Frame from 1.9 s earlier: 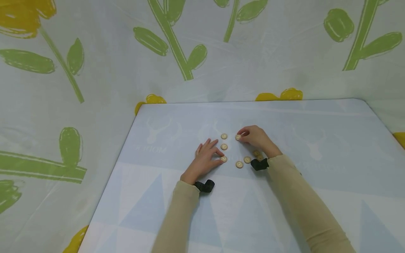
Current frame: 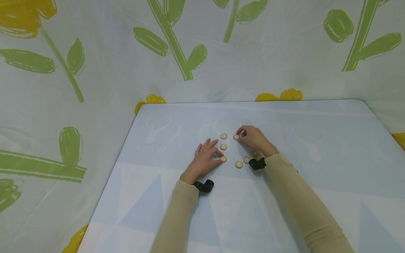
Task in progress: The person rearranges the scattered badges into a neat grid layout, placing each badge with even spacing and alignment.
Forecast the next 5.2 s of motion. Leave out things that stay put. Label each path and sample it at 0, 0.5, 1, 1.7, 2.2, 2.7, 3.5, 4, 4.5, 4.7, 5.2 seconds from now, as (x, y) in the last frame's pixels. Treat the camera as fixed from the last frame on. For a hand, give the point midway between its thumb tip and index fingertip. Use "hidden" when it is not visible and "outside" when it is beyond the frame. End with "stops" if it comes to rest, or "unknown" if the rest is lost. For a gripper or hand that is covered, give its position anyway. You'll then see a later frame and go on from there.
right hand: (236, 138) (236, 138) (236, 138) (236, 138) (238, 135) (242, 135) (244, 147) (241, 149) (237, 157) (237, 161) (238, 166)

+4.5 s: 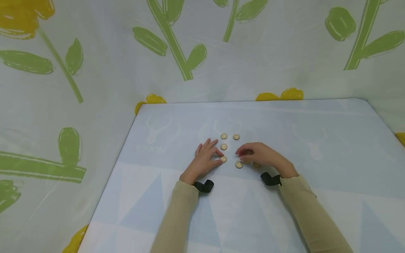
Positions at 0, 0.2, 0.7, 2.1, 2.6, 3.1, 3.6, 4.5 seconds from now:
round gold badge: (239, 164) (239, 164) (239, 165) (239, 161) (241, 151) (248, 145) (250, 144) (242, 147)
right hand: (238, 157) (238, 161) (239, 166) (237, 161) (241, 151) (248, 145) (249, 144) (241, 146)

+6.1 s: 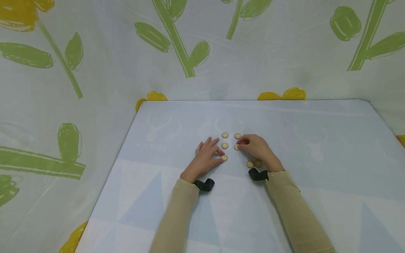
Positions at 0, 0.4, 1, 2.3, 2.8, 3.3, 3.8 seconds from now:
right hand: (237, 146) (237, 147) (237, 148) (237, 149) (237, 145) (243, 139) (245, 135)

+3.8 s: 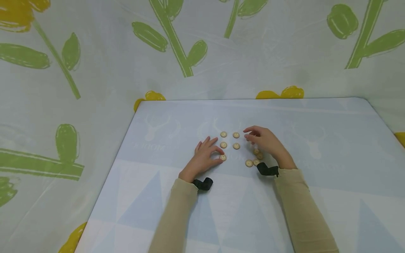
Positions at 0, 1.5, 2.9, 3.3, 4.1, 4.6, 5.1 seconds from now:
round gold badge: (249, 163) (249, 163) (249, 163) (248, 162) (252, 156) (247, 152) (240, 155)
right hand: (244, 134) (246, 150) (247, 163) (247, 164) (250, 158) (244, 154) (238, 157)

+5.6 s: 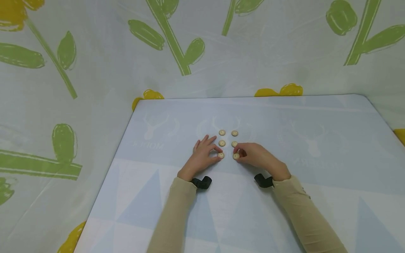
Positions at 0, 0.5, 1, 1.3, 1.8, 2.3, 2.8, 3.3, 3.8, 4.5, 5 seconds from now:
right hand: (235, 159) (234, 158) (235, 158) (235, 158) (235, 159) (235, 159) (235, 156) (244, 145) (251, 142) (255, 148) (254, 150)

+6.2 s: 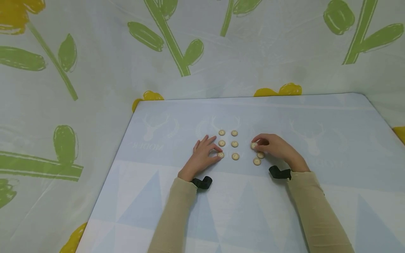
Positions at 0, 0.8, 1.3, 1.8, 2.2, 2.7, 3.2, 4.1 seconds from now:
round gold badge: (254, 145) (252, 139) (249, 135) stops
right hand: (253, 146) (252, 139) (249, 136) stops

